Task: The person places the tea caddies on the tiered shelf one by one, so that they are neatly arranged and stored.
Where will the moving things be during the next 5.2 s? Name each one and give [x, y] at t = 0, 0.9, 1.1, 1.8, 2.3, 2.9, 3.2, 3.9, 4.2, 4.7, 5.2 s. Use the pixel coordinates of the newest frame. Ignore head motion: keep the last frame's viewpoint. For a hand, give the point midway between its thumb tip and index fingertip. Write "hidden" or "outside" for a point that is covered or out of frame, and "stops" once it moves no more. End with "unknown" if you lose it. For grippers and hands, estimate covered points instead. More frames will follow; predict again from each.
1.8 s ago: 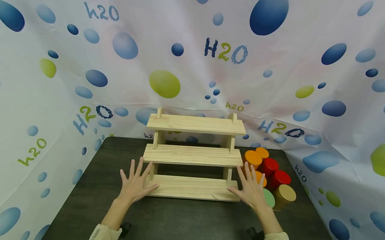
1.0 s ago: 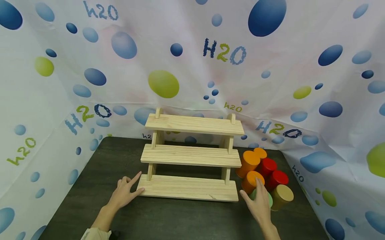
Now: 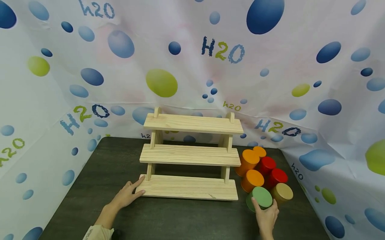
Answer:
green tea caddy: [260, 199] [260, 199] [260, 199] [248, 189] [226, 184] [201, 180] [191, 180] [177, 179] [173, 178] [166, 178] [161, 178]
right hand: [265, 200] [264, 200] [264, 200] [250, 189] [228, 183] [202, 179] [192, 179] [176, 178] [173, 177] [166, 176] [161, 176]

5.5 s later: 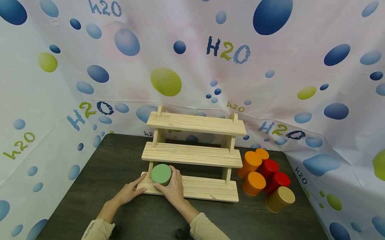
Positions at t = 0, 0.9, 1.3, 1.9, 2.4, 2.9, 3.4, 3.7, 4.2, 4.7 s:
right hand: [161, 175] [161, 175] [160, 174] [169, 176] [181, 178] [195, 178] [214, 179] [223, 180] [236, 182] [252, 186]

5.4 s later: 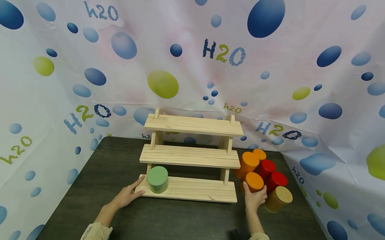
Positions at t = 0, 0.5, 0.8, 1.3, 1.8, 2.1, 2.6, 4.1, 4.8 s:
short orange tea caddy: [253, 183] [253, 183] [253, 183] [253, 183] [252, 183] [249, 182] [240, 181] [208, 181] [199, 181]
right hand: [256, 184] [256, 183] [256, 184] [256, 183] [256, 183] [253, 182] [243, 181] [210, 180] [200, 180]

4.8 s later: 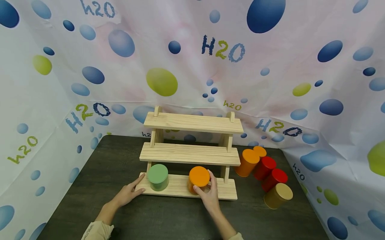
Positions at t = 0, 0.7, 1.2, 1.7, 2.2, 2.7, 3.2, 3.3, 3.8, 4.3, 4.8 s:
short orange tea caddy: [199, 179] [189, 179] [185, 179] [184, 179] stops
right hand: [200, 178] [191, 178] [186, 178] [185, 178] [183, 179] [183, 179] [184, 179] [183, 179] [186, 179] [194, 180] [205, 180]

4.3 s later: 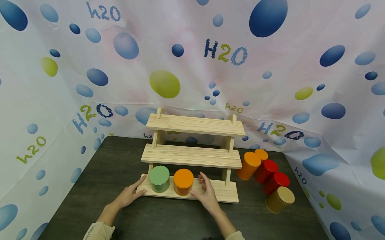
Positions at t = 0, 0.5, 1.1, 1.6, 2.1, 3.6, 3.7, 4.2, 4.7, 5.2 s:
gold tea caddy: [280, 199] [280, 199] [280, 199] [280, 199] [280, 199] [284, 198] [284, 198] [283, 199] [279, 196] [270, 191]
right hand: [195, 182] [206, 182] [223, 182] [240, 180] [258, 182] [288, 194] [287, 194] [288, 195] [283, 193] [274, 187]

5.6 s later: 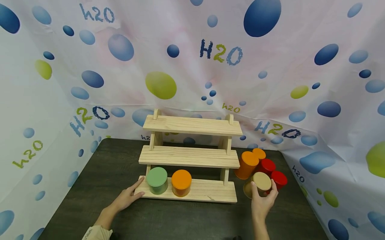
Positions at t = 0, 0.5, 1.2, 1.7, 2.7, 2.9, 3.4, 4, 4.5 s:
gold tea caddy: [259, 185] [248, 181] [226, 169] [200, 157] [171, 143] [167, 143] [163, 144] [160, 144] [158, 144]
right hand: [262, 182] [250, 177] [228, 166] [201, 154] [171, 138] [166, 137] [162, 137] [159, 137] [157, 137]

